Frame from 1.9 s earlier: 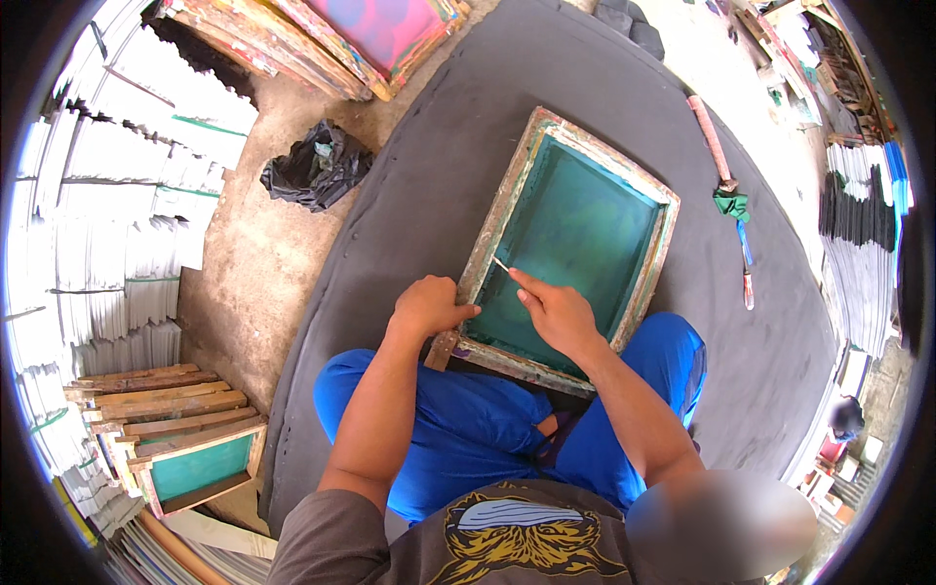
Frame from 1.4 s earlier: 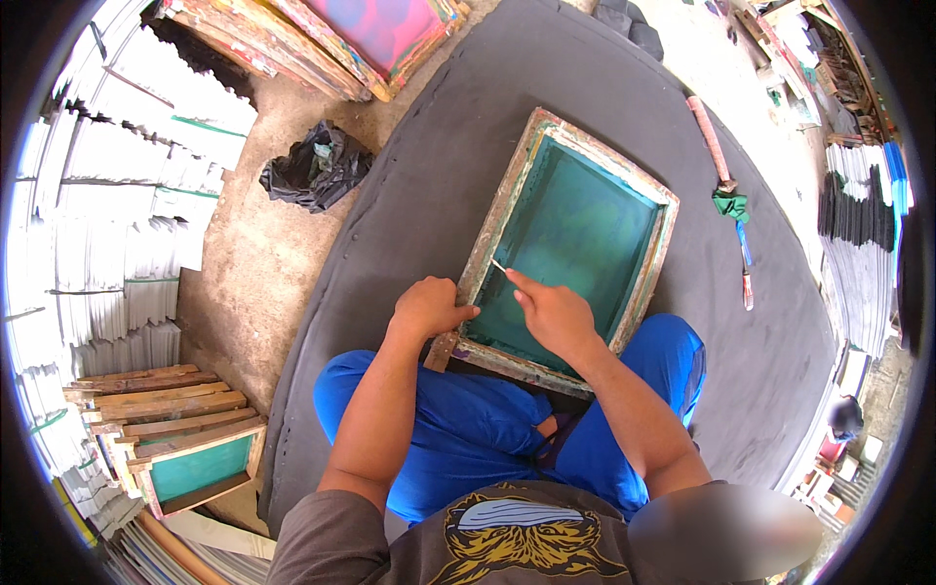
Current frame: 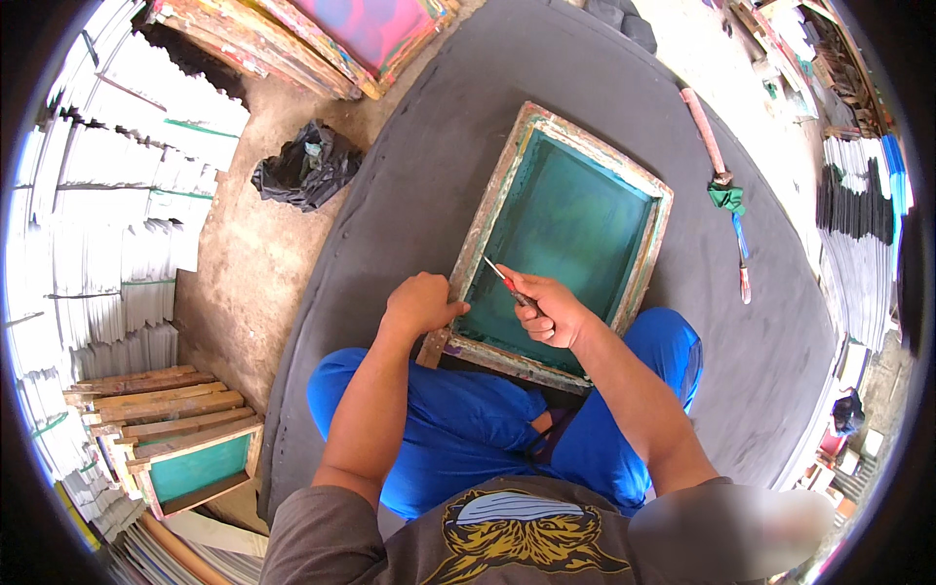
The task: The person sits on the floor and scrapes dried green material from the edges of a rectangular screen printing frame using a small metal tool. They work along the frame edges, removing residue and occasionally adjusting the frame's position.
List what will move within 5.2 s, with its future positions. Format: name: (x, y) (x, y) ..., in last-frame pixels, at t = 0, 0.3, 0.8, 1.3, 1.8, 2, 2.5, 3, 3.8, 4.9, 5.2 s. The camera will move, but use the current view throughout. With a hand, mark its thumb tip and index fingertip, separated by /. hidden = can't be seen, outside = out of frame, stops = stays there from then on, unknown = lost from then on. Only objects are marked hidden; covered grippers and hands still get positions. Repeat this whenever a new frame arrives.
small red-and-black screwdriver: (509, 284) (504, 265) (502, 264) (502, 265) (499, 263) (495, 266) (497, 266) (510, 282) (501, 263) (504, 264) (511, 276)
right hand: (516, 276)/(498, 271) (512, 282)/(502, 262) (512, 284)/(504, 265) (511, 285)/(503, 266) (511, 289)/(502, 263) (506, 295)/(499, 266) (504, 289)/(497, 264) (509, 279)/(501, 261) (510, 288)/(503, 263) (508, 280)/(501, 257) (518, 272)/(502, 264)

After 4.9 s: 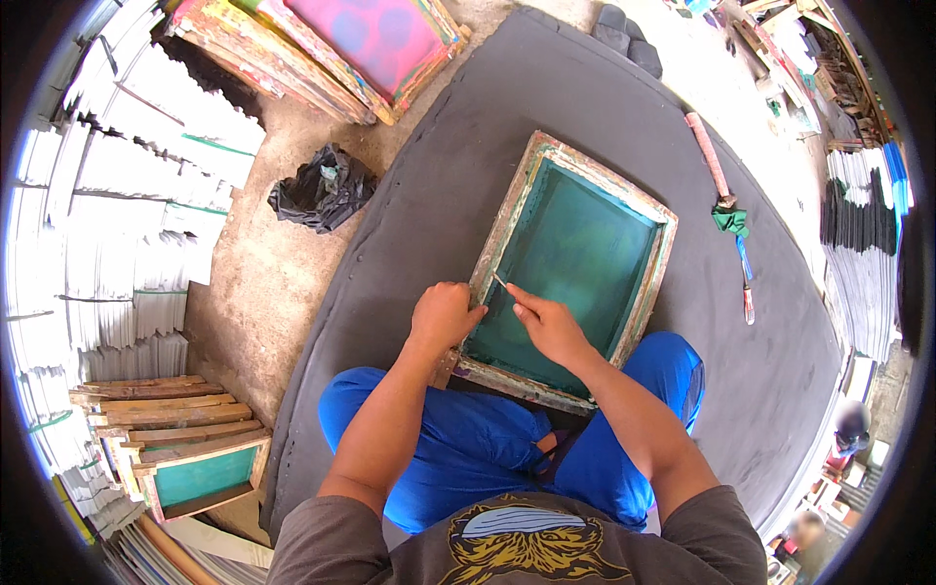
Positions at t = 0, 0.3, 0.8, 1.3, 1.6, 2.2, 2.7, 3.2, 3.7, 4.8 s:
left hand: (484, 312)/(460, 307) (485, 310)/(460, 304) (486, 306)/(468, 283) (484, 307)/(468, 291) (485, 306)/(468, 292) (486, 305)/(466, 293) (483, 306)/(466, 292) (485, 306)/(465, 294) (490, 294)/(472, 262) (489, 302)/(466, 294)
right hand: (514, 305)/(508, 283) (524, 297)/(508, 289) (524, 298)/(515, 280) (520, 303)/(513, 280) (521, 298)/(511, 274) (518, 300)/(513, 272) (518, 297)/(513, 275) (519, 292)/(513, 273) (513, 284)/(510, 264) (528, 301)/(519, 276)

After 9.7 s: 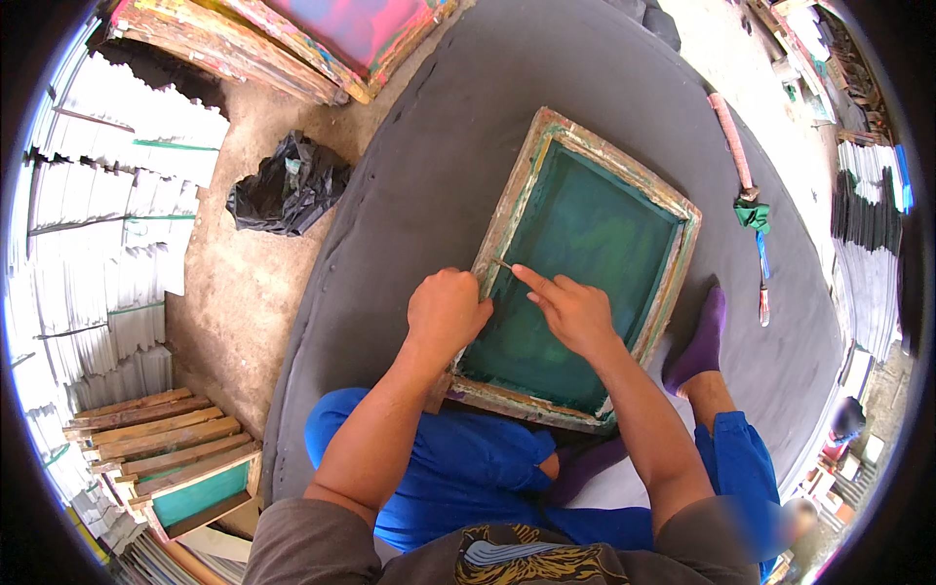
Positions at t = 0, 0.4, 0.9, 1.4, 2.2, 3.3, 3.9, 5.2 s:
small red-and-black screwdriver: (518, 271) (534, 287) (524, 278) (525, 279) (527, 271) (467, 251) (372, 231) (528, 273)
left hand: (487, 304)/(464, 300) (487, 305)/(465, 301) (489, 305)/(467, 300) (492, 305)/(467, 299) (490, 305)/(465, 300) (424, 218)/(429, 227) (291, 190)/(292, 204) (487, 268)/(476, 256)
right hand: (535, 295)/(519, 264) (542, 274)/(517, 271) (538, 306)/(529, 277) (535, 301)/(525, 272) (548, 292)/(524, 271) (476, 273)/(463, 235) (384, 255)/(374, 222) (537, 300)/(530, 271)

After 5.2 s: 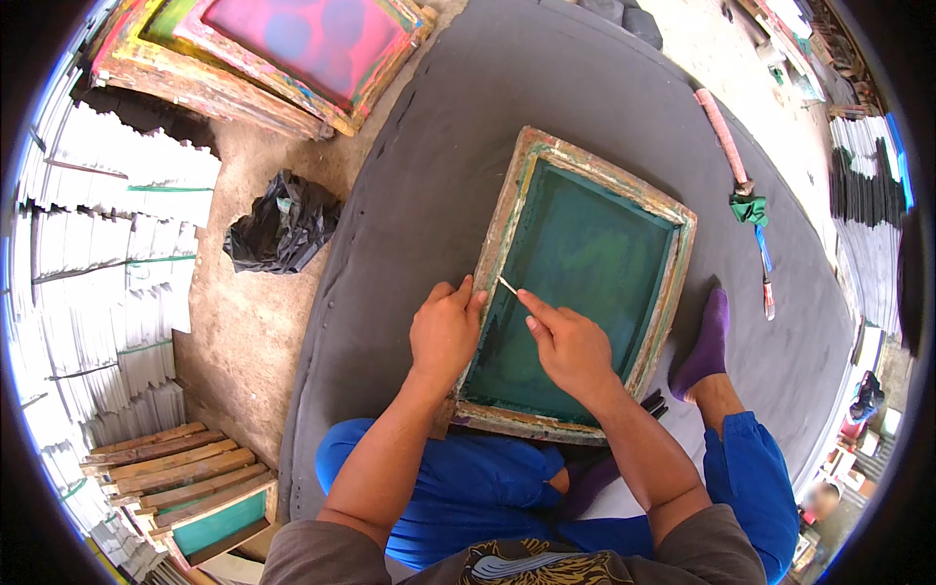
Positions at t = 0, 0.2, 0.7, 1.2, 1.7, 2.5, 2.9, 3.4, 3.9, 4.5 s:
left hand: (480, 294)/(470, 282) (478, 296)/(468, 286) (476, 298)/(468, 290) (475, 298)/(467, 289) (476, 298)/(468, 290) (483, 304)/(468, 296) (490, 319)/(468, 297) stops

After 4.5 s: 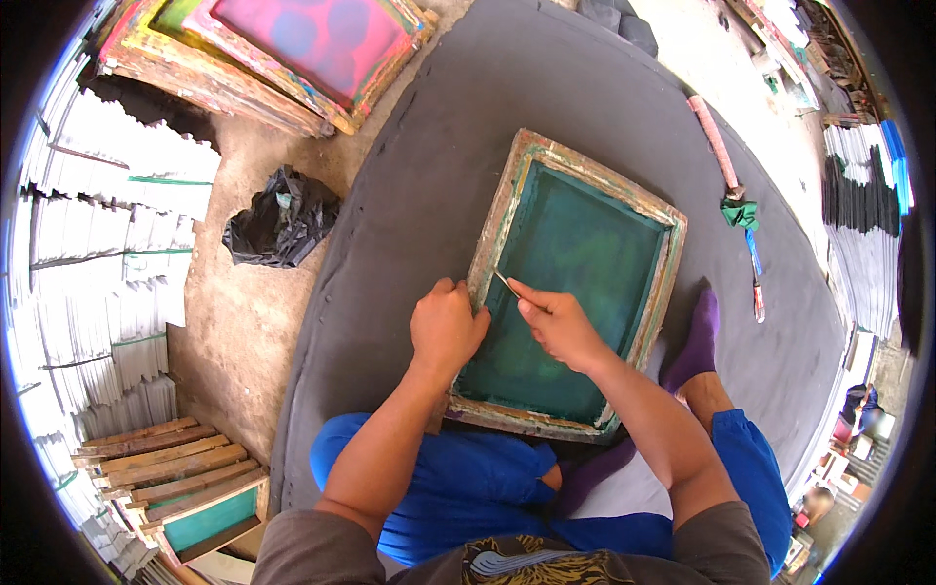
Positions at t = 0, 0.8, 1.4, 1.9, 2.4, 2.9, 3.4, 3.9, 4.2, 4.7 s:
small red-and-black screwdriver: (518, 294) (518, 279) (515, 278) (518, 282) (523, 284) (520, 268) (482, 272) (530, 274) (526, 276) (522, 276)
wooden printing frame with green screen: (566, 285) (567, 285) (567, 285) (568, 286) (568, 283) (566, 283) (586, 293) (576, 290) stops
left hand: (484, 311)/(463, 299) (488, 304)/(464, 278) (486, 305)/(465, 288) (486, 304)/(466, 289) (488, 305)/(465, 287) (486, 304)/(467, 288) (501, 314)/(484, 300) (494, 307)/(472, 276) stops
right hand: (519, 307)/(509, 283) (534, 303)/(522, 278) (527, 307)/(516, 275) (525, 299)/(517, 268) (533, 293)/(519, 277) (537, 295)/(526, 268) (507, 288)/(497, 271) (545, 300)/(532, 273) stops

